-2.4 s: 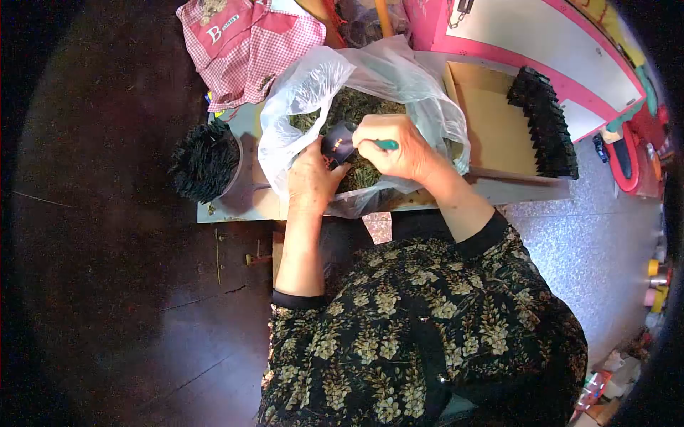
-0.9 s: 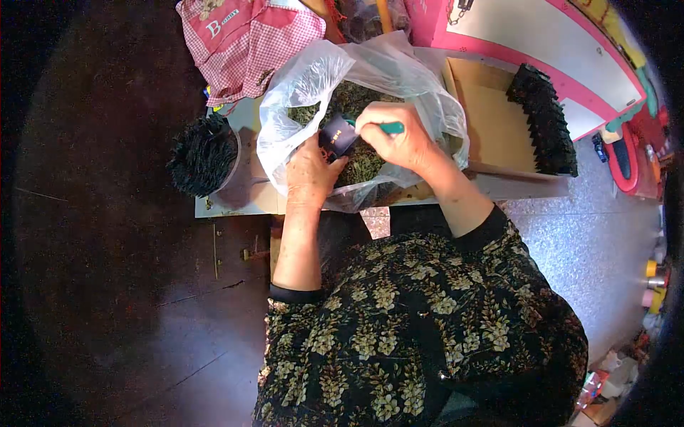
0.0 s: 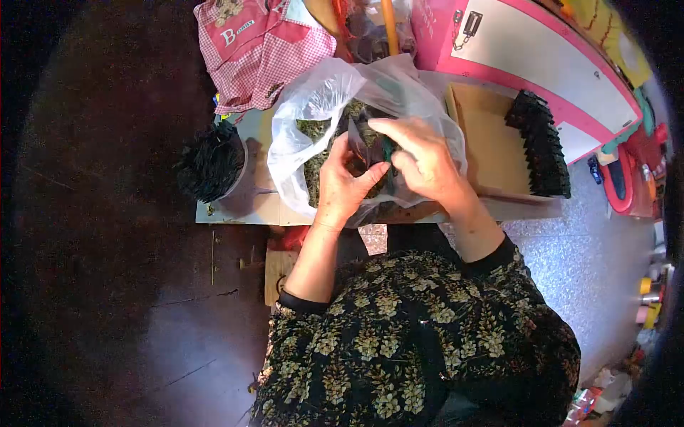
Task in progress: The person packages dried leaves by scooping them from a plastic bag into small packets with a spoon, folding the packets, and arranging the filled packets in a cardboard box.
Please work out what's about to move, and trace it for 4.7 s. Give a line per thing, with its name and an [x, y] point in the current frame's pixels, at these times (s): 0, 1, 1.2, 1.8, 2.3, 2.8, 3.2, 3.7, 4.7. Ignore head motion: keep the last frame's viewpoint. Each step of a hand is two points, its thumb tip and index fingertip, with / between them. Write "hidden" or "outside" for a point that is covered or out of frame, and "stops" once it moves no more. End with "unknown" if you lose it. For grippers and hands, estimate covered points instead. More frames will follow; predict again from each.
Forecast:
small black packet with orange print: [364, 143] [371, 140] [381, 147] [399, 151] [497, 142] [515, 122] stops
left hand: [386, 167]/[360, 137] [385, 161]/[356, 125] [395, 169]/[365, 129] [412, 167]/[405, 159] [490, 154]/[489, 138] [512, 131]/[506, 115] [522, 131]/[516, 117] [528, 130]/[515, 114] [523, 127]/[512, 115]
right hand: [410, 145]/[388, 121] [391, 149]/[393, 132] [396, 148]/[400, 138] [457, 155]/[460, 155] [534, 150]/[536, 143] [537, 120]/[539, 122] [537, 117]/[537, 119] [538, 118]/[538, 117] [534, 129]/[532, 123]

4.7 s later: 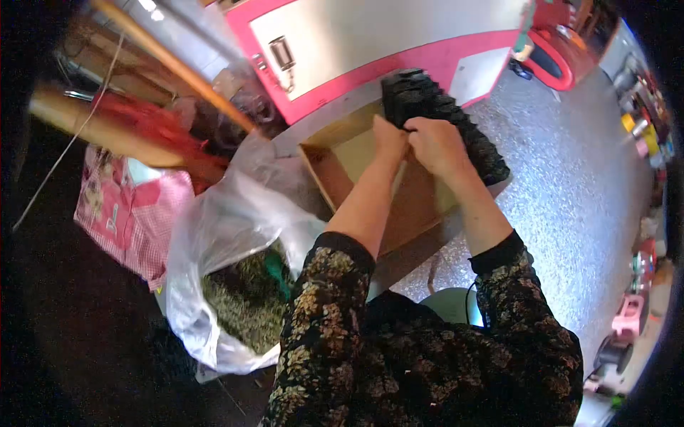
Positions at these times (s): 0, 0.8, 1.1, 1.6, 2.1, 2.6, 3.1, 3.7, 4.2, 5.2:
left hand: [410, 122]/[392, 115] [135, 257]/[123, 248] [164, 251]/[164, 253] [175, 253]/[174, 256] [162, 244]/[165, 255] unknown
right hand: [416, 133]/[411, 125] [316, 267]/[307, 260] [309, 281]/[304, 278] [296, 284]/[288, 282] [302, 295]/[294, 292] [289, 334]/[282, 329] [284, 361]/[274, 357] [285, 381]/[274, 375] [281, 359]/[274, 357] [286, 361]/[280, 355]

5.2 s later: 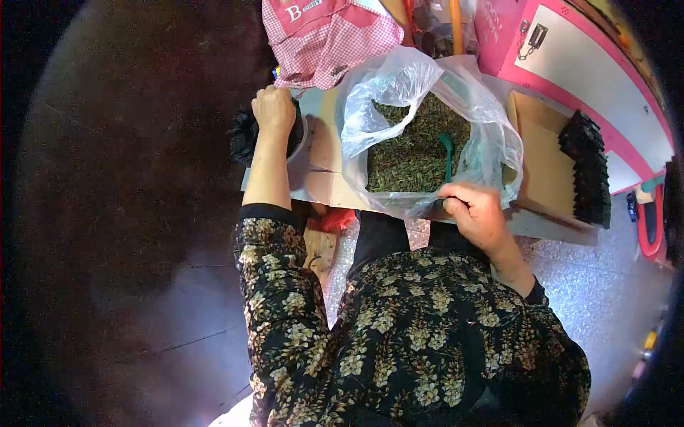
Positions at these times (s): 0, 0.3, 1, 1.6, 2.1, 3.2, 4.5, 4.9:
small black packet with orange print: hidden hidden [346, 63] [487, 166] [488, 176] [468, 165] [392, 119] [391, 124]
left hand: [283, 95]/[283, 98] [293, 99]/[285, 100] [328, 71]/[325, 68] [473, 180]/[474, 170] [491, 177]/[499, 152] [457, 189]/[459, 147] [412, 146]/[386, 119] [410, 152]/[385, 125]
right hand: [450, 202]/[445, 194] [452, 201]/[446, 194] [471, 186]/[464, 177] [487, 178]/[489, 156] [497, 175]/[502, 173] [470, 199]/[466, 177] [456, 165]/[458, 155] [454, 145]/[453, 145]

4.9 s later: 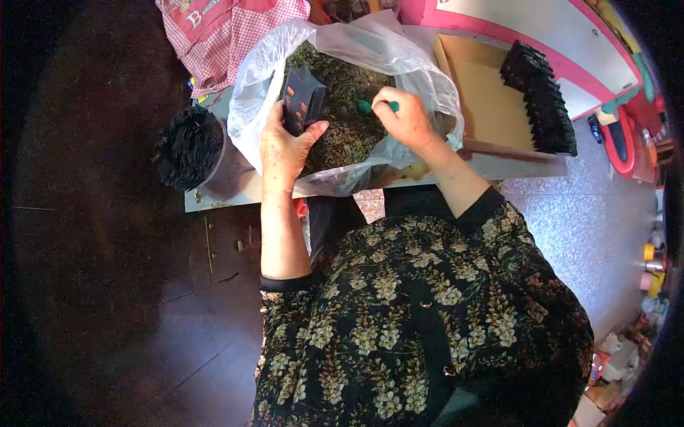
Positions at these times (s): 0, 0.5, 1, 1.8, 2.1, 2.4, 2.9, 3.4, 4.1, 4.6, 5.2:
green plastic spoon: [377, 107] [384, 101] [385, 94] [394, 91] [377, 105] [387, 93] [387, 88] [384, 90] [375, 85] [370, 99] [389, 84]
small black packet with orange print: [302, 101] [316, 116] [321, 118] [321, 115] [321, 115] [323, 116] [324, 116] [326, 116] [333, 115] [324, 115] [327, 116]
left hand: [329, 124]/[298, 104] [322, 148]/[295, 127] [322, 150]/[296, 128] [326, 148]/[296, 110] [325, 144]/[301, 121] [328, 151]/[300, 118] [326, 145]/[302, 120] [327, 152]/[301, 116] [338, 145]/[307, 118] [331, 142]/[303, 106] [332, 144]/[304, 114]
right hand: [378, 104]/[377, 104] [392, 93]/[386, 98] [398, 84]/[393, 89] [402, 89]/[399, 90] [380, 100]/[375, 104] [398, 85]/[391, 88] [397, 79]/[392, 84] [395, 79]/[389, 86] [389, 80]/[389, 80] [374, 93]/[369, 98] [405, 77]/[398, 80]

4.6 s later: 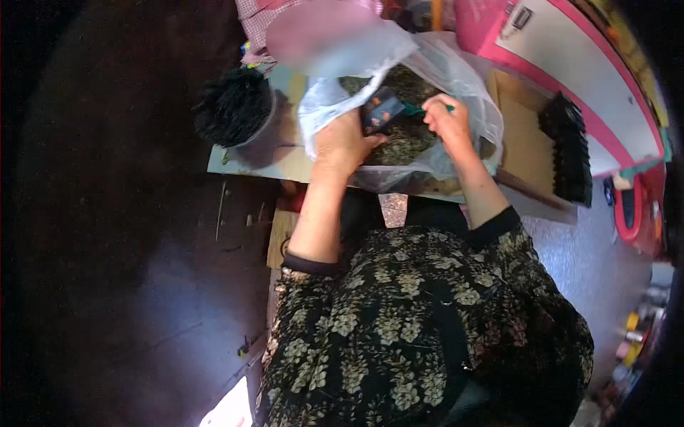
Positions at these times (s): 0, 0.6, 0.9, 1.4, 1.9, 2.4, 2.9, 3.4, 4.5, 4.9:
green plastic spoon: [424, 109] [446, 100] [438, 103] [427, 108] [422, 116] [448, 100] [416, 112] [428, 113] [415, 116] [430, 110]
left hand: [381, 138]/[363, 97] [380, 141]/[360, 105] [383, 139]/[362, 105] [384, 143]/[363, 98] [386, 139]/[362, 100] [384, 140]/[362, 100] [385, 140]/[363, 100] [385, 138]/[362, 100] [385, 139]/[364, 101] [399, 134]/[372, 97]
right hand: [431, 104]/[424, 107] [465, 98]/[458, 99] [459, 98]/[452, 101] [445, 116]/[443, 116] [432, 109]/[425, 112] [468, 97]/[460, 99] [427, 115]/[423, 114] [439, 112]/[435, 115] [427, 119]/[426, 119] [445, 133]/[438, 126]

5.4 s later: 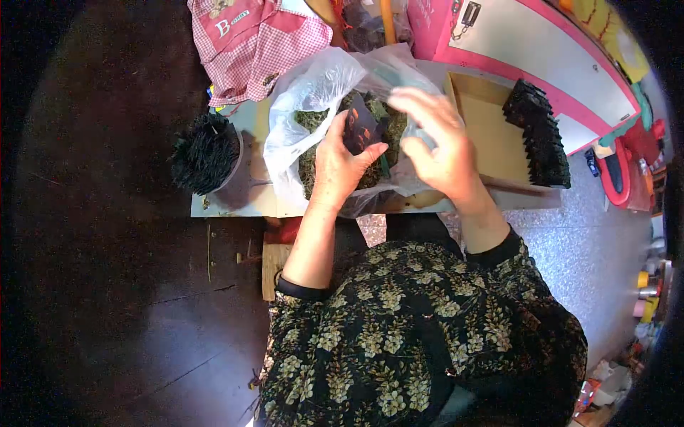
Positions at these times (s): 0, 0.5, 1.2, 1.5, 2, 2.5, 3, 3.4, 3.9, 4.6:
small black packet with orange print: [361, 126] [363, 125] [370, 131] [395, 129] [469, 129] [533, 117] [527, 111] stops
left hand: [384, 147]/[354, 114] [387, 147]/[356, 113] [390, 153]/[364, 115] [411, 156]/[389, 116] [467, 158]/[466, 120] [516, 130]/[509, 104] [524, 128]/[519, 116] [520, 131]/[513, 118] [522, 133]/[515, 118] [526, 133]/[518, 119]
right hand: [414, 135]/[397, 102] [411, 134]/[396, 97] [413, 135]/[393, 109] [430, 129]/[415, 113] [496, 136]/[495, 131] [539, 122]/[539, 123] [535, 112]/[536, 116] [537, 112]/[537, 113] [532, 123]/[529, 122] [529, 127]/[527, 129]

